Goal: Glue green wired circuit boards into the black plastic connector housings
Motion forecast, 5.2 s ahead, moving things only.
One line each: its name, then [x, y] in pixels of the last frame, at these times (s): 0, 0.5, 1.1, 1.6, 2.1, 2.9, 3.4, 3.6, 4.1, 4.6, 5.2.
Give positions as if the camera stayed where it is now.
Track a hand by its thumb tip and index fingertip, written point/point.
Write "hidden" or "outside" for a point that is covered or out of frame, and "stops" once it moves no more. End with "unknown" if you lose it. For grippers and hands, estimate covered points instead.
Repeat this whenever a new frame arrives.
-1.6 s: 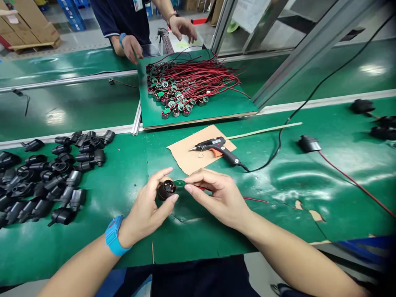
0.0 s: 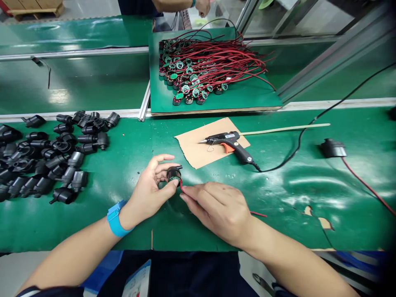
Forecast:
black plastic connector housing: [174, 175] [174, 176] [253, 166] [296, 159] [331, 153] stops
black plastic connector housing: [103, 141] [103, 141] [103, 141] [119, 146] [143, 150] [174, 181] [183, 195] [184, 196] [186, 196] [184, 191] [191, 200]
green circuit board with coil and wires: hidden hidden hidden hidden [206, 94] [205, 191] [195, 190] [192, 191] [196, 190] [193, 183] [195, 198]
left hand: [178, 180]/[174, 159] [180, 178]/[164, 150] [148, 157]/[142, 143] [122, 148]/[120, 138] [148, 155]/[147, 145] [179, 187]/[180, 171] [180, 204]/[200, 192] [188, 208]/[198, 191] [188, 208]/[197, 194] [185, 199]/[192, 184] [186, 208]/[199, 193]
right hand: [187, 193]/[184, 192] [195, 189]/[192, 188] [258, 176]/[258, 166] [299, 145]/[305, 143] [209, 94]/[204, 92] [224, 188]/[222, 187] [204, 188]/[202, 188] [201, 191]/[190, 184] [200, 193]/[188, 187] [207, 190]/[189, 174] [190, 206]/[183, 182]

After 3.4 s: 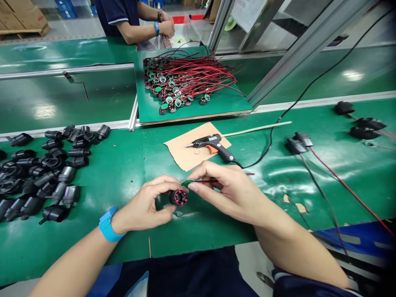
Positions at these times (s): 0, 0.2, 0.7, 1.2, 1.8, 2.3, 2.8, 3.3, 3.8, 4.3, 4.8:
black hot glue gun: [212, 142] [212, 142] [212, 142] [212, 142] [212, 142] [212, 142] [212, 143] [213, 135] [220, 141] [206, 171] [205, 170]
black plastic connector housing: [173, 196] [174, 196] [177, 196] [175, 193] [181, 199] [183, 202] [157, 187] [148, 183] [144, 181] stops
green circuit board with coil and wires: [183, 190] [181, 191] [185, 190] [183, 185] [186, 198] [190, 201] [168, 180] [160, 174] stops
left hand: [173, 207]/[189, 192] [180, 209]/[188, 191] [180, 209]/[187, 195] [177, 201]/[183, 186] [179, 210]/[190, 193] [181, 212]/[191, 199] [168, 188]/[162, 174] [163, 180]/[156, 171] stops
right hand: [190, 187]/[189, 187] [189, 190]/[179, 185] [189, 193]/[178, 189] [196, 190]/[179, 177] [181, 206]/[173, 184] [180, 208]/[170, 185] [217, 146]/[225, 146] [211, 152]/[214, 142] [212, 158]/[210, 157] [202, 181]/[208, 189] [201, 180]/[207, 188]

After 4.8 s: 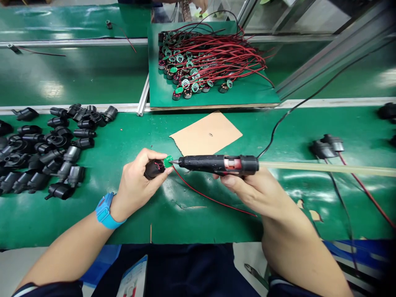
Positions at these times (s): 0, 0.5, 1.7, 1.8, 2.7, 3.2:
black hot glue gun: [223, 165] [223, 164] [219, 136] stops
black plastic connector housing: [154, 169] [155, 168] [161, 178] [163, 178] [179, 174] [174, 173]
green circuit board with coil and wires: [168, 162] [167, 162] [175, 172] [177, 173] [180, 174] [174, 174]
left hand: [170, 169]/[164, 158] [169, 168]/[163, 159] [178, 179]/[171, 168] [179, 180]/[173, 170] [184, 186]/[189, 166] [176, 177]/[184, 169]
right hand: [218, 175]/[219, 184] [217, 175]/[223, 185] [220, 149]/[218, 135] [211, 161]/[203, 152] [202, 182]/[185, 176] [190, 180]/[185, 176]

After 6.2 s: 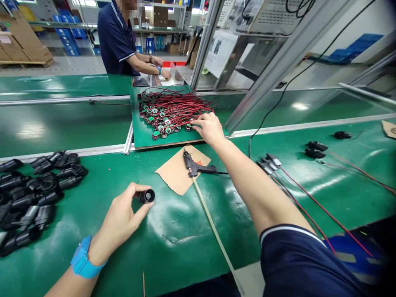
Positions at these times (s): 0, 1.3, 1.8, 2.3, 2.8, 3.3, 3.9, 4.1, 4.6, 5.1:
black plastic connector housing: [146, 196] [152, 200] [161, 214] [169, 217] [168, 215] [163, 216] [166, 211] [167, 212] [171, 213] [166, 210]
green circuit board with coil and wires: [188, 127] hidden [183, 209] [186, 211] [179, 209] [174, 204] [173, 204] [177, 207] [179, 209] [172, 204]
left hand: [150, 200]/[149, 191] [155, 207]/[154, 192] [166, 219]/[164, 206] [175, 226]/[177, 212] [172, 223]/[174, 206] [171, 221]/[173, 206] [172, 217]/[172, 205] [168, 216]/[172, 205] [166, 217]/[174, 206] [170, 219]/[169, 201]

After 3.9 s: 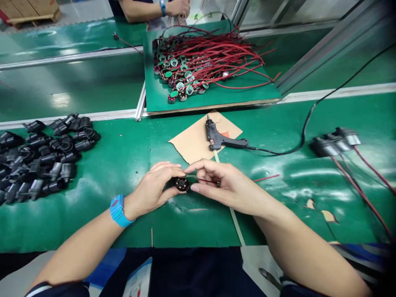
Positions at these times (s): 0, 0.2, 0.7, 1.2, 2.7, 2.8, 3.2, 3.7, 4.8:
black hot glue gun: [216, 137] [216, 137] [216, 137] [216, 137] hidden [229, 144] [223, 168] [221, 169] [213, 144]
black plastic connector housing: [178, 184] [179, 185] [184, 186] [179, 183] [156, 179] [155, 177] [155, 174] [157, 176] [156, 181]
green circuit board with coil and wires: [187, 178] [191, 181] [194, 184] [186, 178] [172, 172] [171, 168] [167, 167] [168, 168] [172, 172]
left hand: [184, 191]/[186, 178] [180, 189]/[186, 178] [178, 189]/[187, 180] [183, 192]/[182, 175] [173, 180]/[171, 167] [171, 178]/[169, 165] [168, 174]/[166, 162] [167, 175]/[166, 164] [172, 181]/[169, 168]
right hand: [191, 187]/[183, 175] [186, 188]/[182, 171] [182, 189]/[183, 171] [201, 178]/[206, 163] unknown

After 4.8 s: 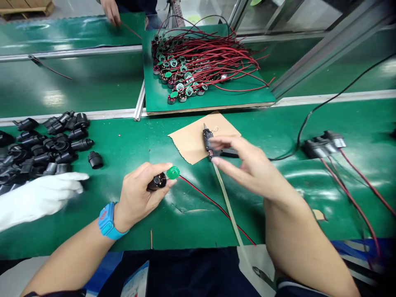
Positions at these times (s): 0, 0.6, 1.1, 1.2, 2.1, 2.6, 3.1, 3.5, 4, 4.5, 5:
black plastic connector housing: [157, 181] [173, 177] [173, 176] [172, 176] [169, 176] [173, 178] [284, 144] [323, 147] [317, 145] stops
black plastic connector housing: hidden [104, 136] [104, 136] [104, 136] [104, 136] [104, 136] [104, 136] [117, 141] [142, 153] [146, 158] [158, 166]
green circuit board with coil and wires: hidden hidden hidden hidden hidden hidden hidden hidden hidden [201, 90] [190, 140]
left hand: [173, 181]/[171, 168] [180, 188]/[184, 168] [181, 183]/[183, 167] [179, 179]/[182, 167] [175, 180]/[176, 159] [183, 183]/[181, 171] [139, 151]/[138, 135] [121, 147]/[119, 140] [152, 159]/[137, 152] [157, 163]/[143, 156] [167, 175]/[157, 165]
right hand: [212, 162]/[206, 146] [198, 175]/[187, 176] [191, 183]/[185, 181] [190, 184]/[184, 179] [182, 184]/[184, 190] [190, 180]/[186, 171] [268, 152]/[288, 135] [311, 144]/[340, 151] [232, 109]/[232, 107] [207, 85]/[203, 87] [212, 127]/[204, 124]

